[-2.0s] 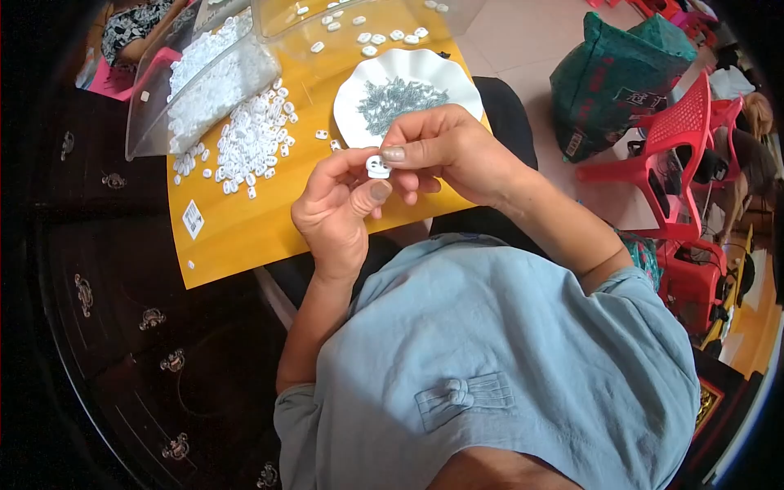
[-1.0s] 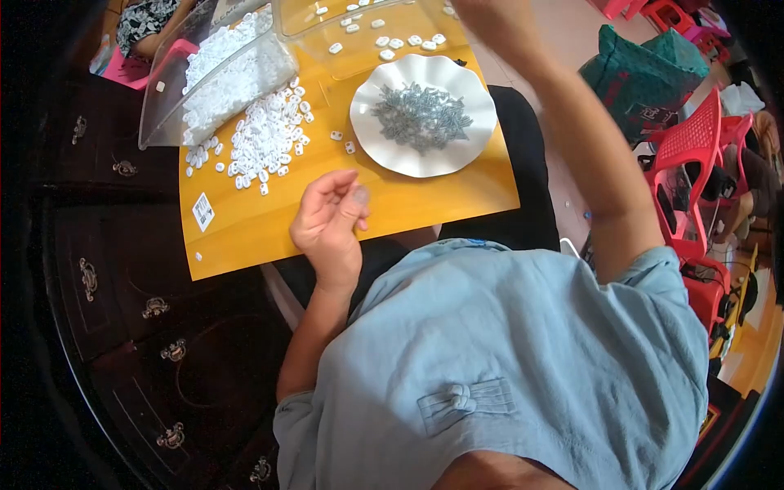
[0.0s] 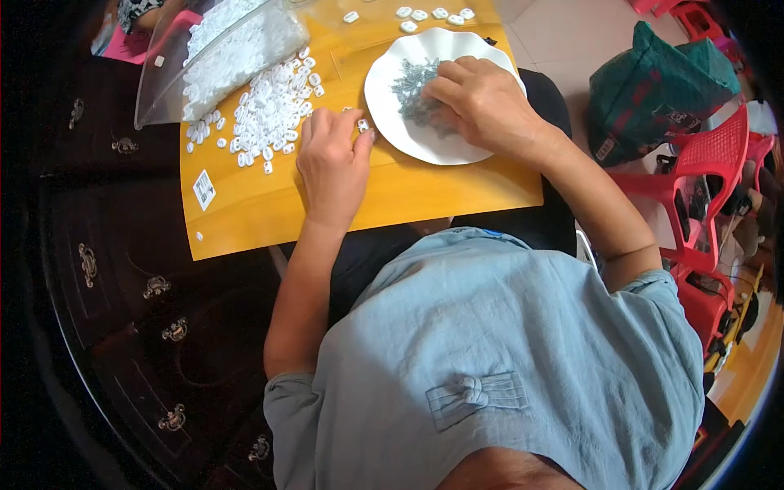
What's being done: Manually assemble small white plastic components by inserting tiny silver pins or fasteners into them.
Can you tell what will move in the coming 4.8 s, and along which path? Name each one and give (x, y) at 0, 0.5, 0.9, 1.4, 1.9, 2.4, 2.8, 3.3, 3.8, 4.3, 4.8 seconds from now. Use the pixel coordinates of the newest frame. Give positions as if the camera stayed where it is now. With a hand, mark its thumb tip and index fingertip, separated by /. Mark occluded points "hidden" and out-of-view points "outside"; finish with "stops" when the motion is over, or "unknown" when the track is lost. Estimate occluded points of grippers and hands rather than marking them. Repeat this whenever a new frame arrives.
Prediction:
small white two-hole plastic piece: (363, 125) hidden hidden hidden hidden hidden hidden hidden (353, 152) stops
left hand: (364, 133)/(358, 119) (348, 148)/(347, 144) (343, 156)/(339, 150) (367, 144)/(363, 139) (435, 123)/(438, 109) (436, 128)/(428, 126) (434, 124)/(427, 122) (432, 125)/(426, 125) (393, 173)/(393, 169) (377, 186)/(379, 182) (387, 186)/(388, 181)
right hand: (448, 101)/(440, 95) (430, 113)/(420, 102) (433, 109)/(422, 98) (439, 93)/(438, 95) (448, 107)/(446, 118) (442, 109)/(443, 122) (446, 112)/(444, 124) (449, 108)/(447, 116) (499, 112)/(497, 103) (555, 228)/(548, 220) (562, 134)/(552, 127)

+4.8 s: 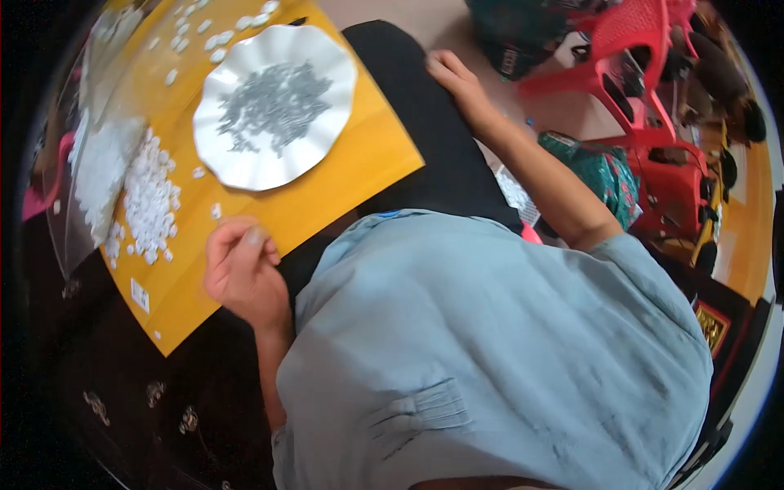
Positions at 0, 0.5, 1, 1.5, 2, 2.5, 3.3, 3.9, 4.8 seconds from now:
left hand: (252, 230)/(251, 226) (271, 230)/(275, 222) (275, 247)/(285, 242) (239, 231)/(234, 240) (233, 213)/(217, 214) (239, 184)/(224, 180) (226, 200)/(216, 202) (232, 207)/(216, 208) (208, 216)/(215, 212)
right hand: (430, 72)/(420, 69) (334, 198)/(313, 190) (295, 247)/(275, 244) (254, 217)/(250, 210) (246, 190)/(249, 184) (252, 160)/(249, 157) (252, 160)/(253, 156) (251, 160)/(252, 157) (237, 184)/(238, 178)

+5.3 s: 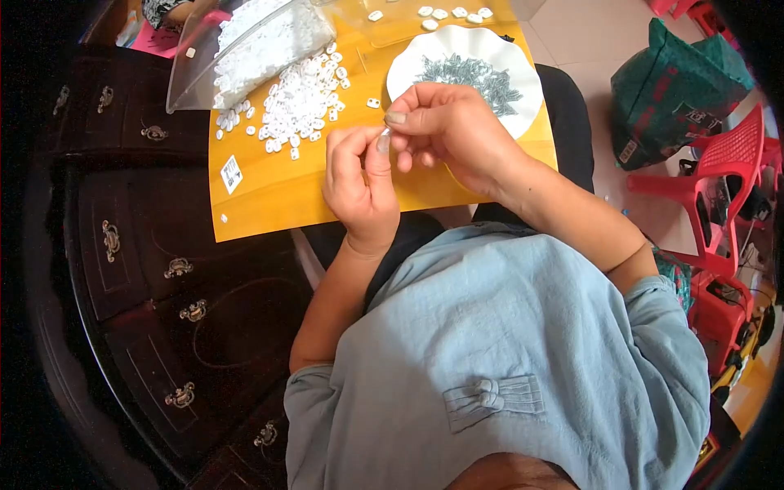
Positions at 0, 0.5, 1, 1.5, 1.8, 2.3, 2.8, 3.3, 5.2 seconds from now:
small white two-hole plastic piece: (385, 134) (387, 144) (385, 140) (393, 146) (397, 148) (382, 160) (382, 158) hidden (383, 135)
left hand: (380, 138)/(377, 130) (389, 147)/(380, 135) (383, 144)/(381, 140) (386, 150)/(385, 145) (392, 152)/(389, 147) (381, 161)/(381, 161) (377, 163)/(379, 161) (360, 169)/(362, 168) (375, 135)/(378, 137)
right hand: (396, 118)/(396, 125) (395, 130)/(396, 128) (403, 131)/(401, 127) (412, 140)/(416, 137) (415, 142)/(419, 135) (404, 158)/(399, 150) (400, 153)/(395, 145) (370, 164)/(376, 162) (406, 115)/(398, 107)

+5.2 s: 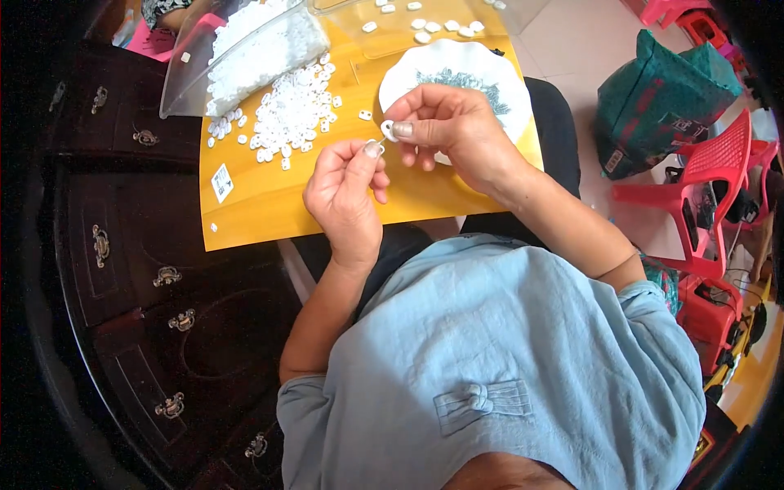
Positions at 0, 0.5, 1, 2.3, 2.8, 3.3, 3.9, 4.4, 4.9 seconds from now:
small white two-hole plastic piece: (376, 147) (377, 146) (382, 146) (402, 164) (415, 169) (420, 180) (421, 177) (394, 171) (400, 175)
small white two-hole plastic piece: (390, 130) (390, 129) (391, 134) (403, 150) (412, 156) (419, 168) (420, 170) (394, 167) (398, 168)
left hand: (368, 147)/(370, 149) (365, 144)/(368, 147) (370, 146)/(373, 148) (411, 169)/(394, 136) (425, 179)/(406, 141) (431, 189)/(410, 152) (440, 189)/(417, 155) (409, 174)/(394, 158) (416, 187)/(392, 157)
right hand: (400, 127)/(391, 120) (400, 128)/(394, 119) (403, 133)/(394, 124) (417, 144)/(408, 146) (427, 151)/(423, 162) (433, 162)/(429, 173) (431, 166)/(434, 177) (408, 164)/(411, 176) (411, 163)/(408, 175)

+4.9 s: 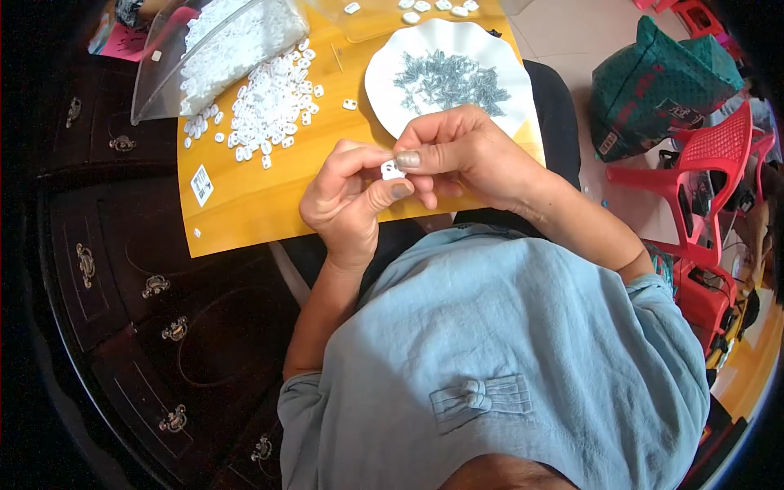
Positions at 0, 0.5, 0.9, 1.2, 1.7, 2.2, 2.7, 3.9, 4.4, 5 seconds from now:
left hand: (410, 185)/(383, 153) (383, 141)/(373, 135) (441, 84)/(439, 71) (446, 82)/(443, 77) (425, 83)/(422, 74) (407, 99)/(402, 85) (415, 106)/(409, 87) (423, 104)/(430, 111) (417, 104)/(424, 113) (414, 172)/(424, 177)
right hand: (404, 159)/(401, 172) outside (486, 19)/(484, 9) (499, 71)/(500, 63) (441, 97)/(440, 80) (438, 100)/(431, 91) (441, 110)/(439, 106) (450, 105)/(451, 95) (464, 89)/(454, 77) (436, 168)/(438, 160)

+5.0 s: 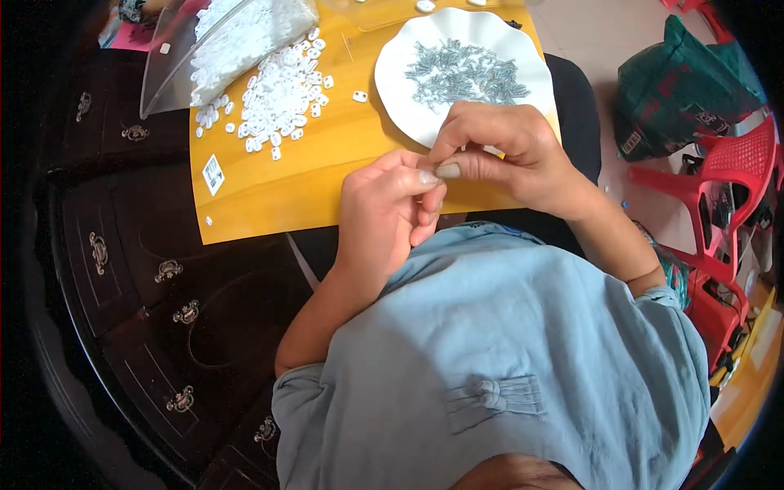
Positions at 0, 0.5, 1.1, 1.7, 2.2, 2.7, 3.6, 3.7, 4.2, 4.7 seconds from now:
small white two-hole plastic piece: (359, 96) (359, 96) (364, 100) (376, 120) (393, 131) (382, 132) (383, 147) (384, 146) (396, 151) (385, 156)
left hand: (423, 171)/(434, 175) (366, 106)/(351, 93) (363, 106)/(357, 102) (362, 118)/(369, 112) (381, 127)/(381, 121) (376, 131)/(374, 128) (374, 145)/(377, 144) (374, 144)/(377, 144) (386, 151)/(391, 147) (378, 156)/(381, 159)
right hand: (446, 169)/(448, 161) (424, 123)/(424, 119) (433, 117)/(433, 111) (414, 113)/(413, 116) (408, 123)/(413, 130) (400, 132)/(406, 129) (404, 143)/(404, 135) (404, 141)/(404, 134) (409, 138)/(412, 134) (398, 149)/(400, 144)

